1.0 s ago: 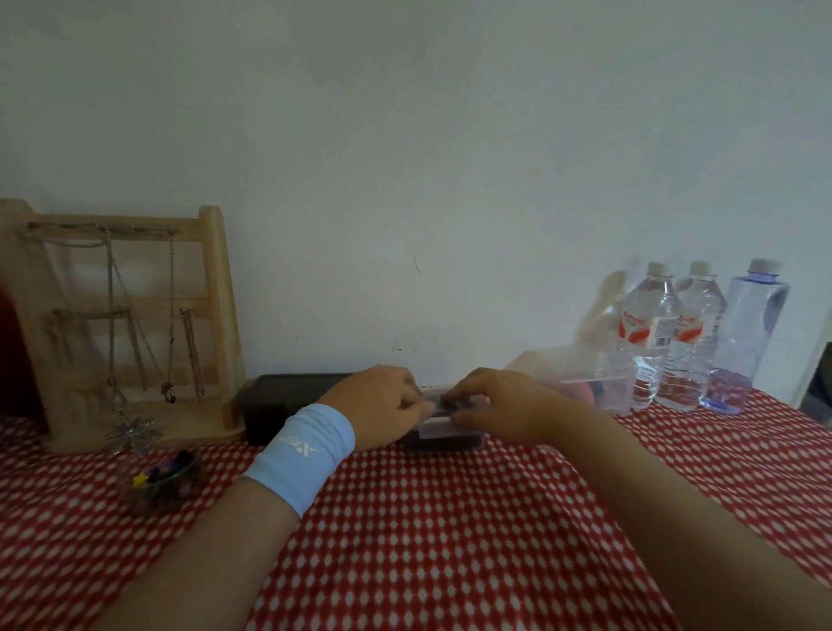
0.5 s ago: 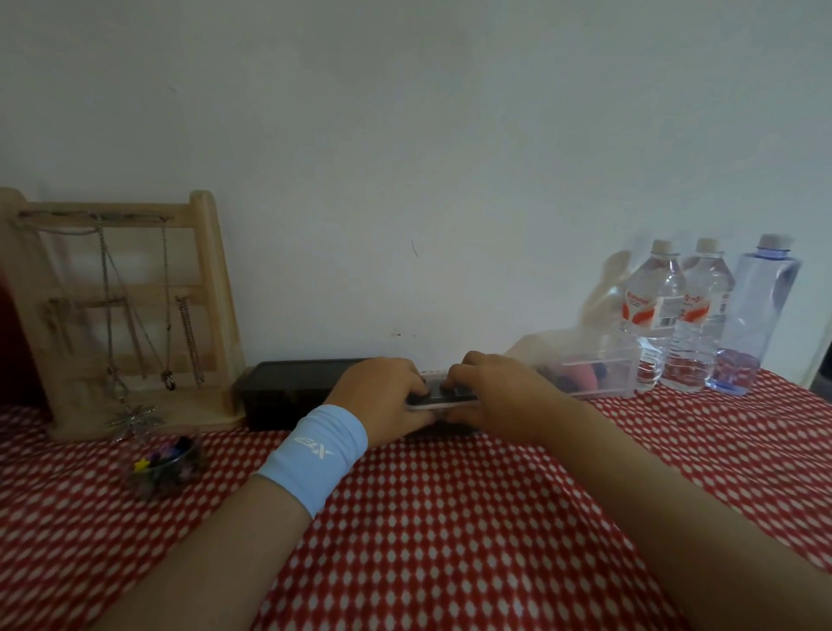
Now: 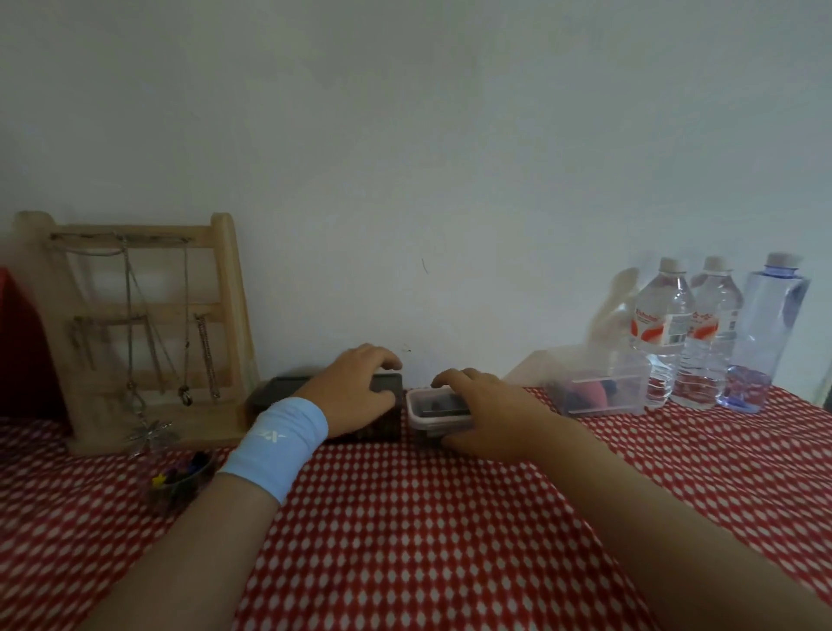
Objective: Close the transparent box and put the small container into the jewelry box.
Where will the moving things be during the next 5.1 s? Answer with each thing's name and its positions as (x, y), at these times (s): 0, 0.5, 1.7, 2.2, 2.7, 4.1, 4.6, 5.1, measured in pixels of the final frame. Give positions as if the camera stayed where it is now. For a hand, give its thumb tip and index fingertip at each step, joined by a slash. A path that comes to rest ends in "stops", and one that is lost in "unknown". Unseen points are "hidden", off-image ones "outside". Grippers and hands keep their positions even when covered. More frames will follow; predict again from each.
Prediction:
small transparent box with white-rimmed lid: (446, 415) (475, 393) (445, 402) (441, 393) stops
small round container of colorful items: (179, 483) (179, 483) (179, 483) (179, 483) hidden (453, 446) (452, 457) (452, 457)
clear round lid: hidden (562, 436) (562, 436) (562, 436) (562, 436) hidden (446, 389) (451, 422)
left hand: (391, 393)/(401, 366) (302, 433)/(315, 385) (338, 428)/(345, 376) (343, 423)/(360, 374) (223, 487)/(215, 424) (450, 426)/(447, 396) (430, 383)/(439, 376) (428, 402)/(433, 395)
right hand: (439, 436)/(430, 388) (377, 411)/(370, 376) (419, 429)/(405, 369) (426, 412)/(410, 378) (250, 451)/(233, 428) (522, 448)/(529, 417) (439, 405)/(452, 357) (435, 446)/(448, 407)

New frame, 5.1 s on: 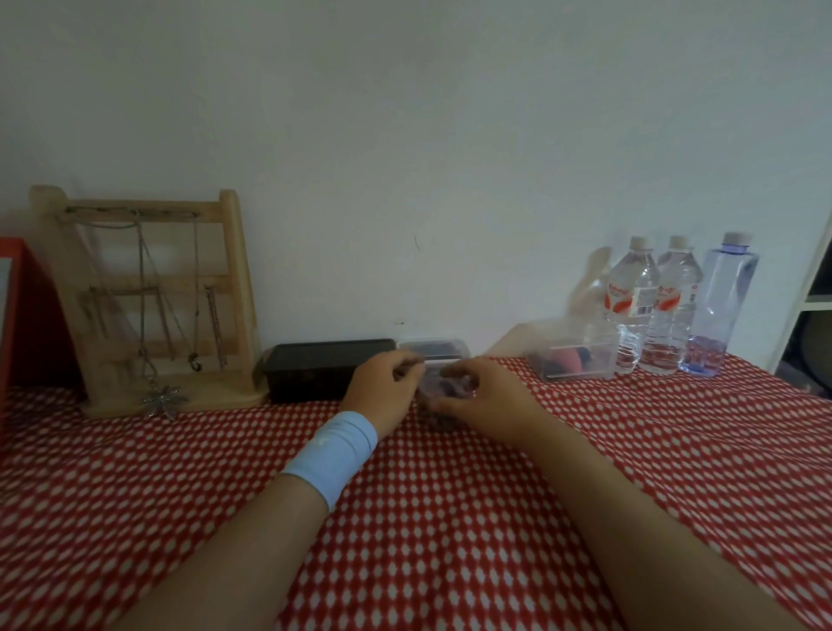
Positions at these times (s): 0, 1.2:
left hand: (421, 363)/(425, 359) (436, 391)/(437, 381)
right hand: (428, 400)/(439, 368) (449, 387)/(436, 379)

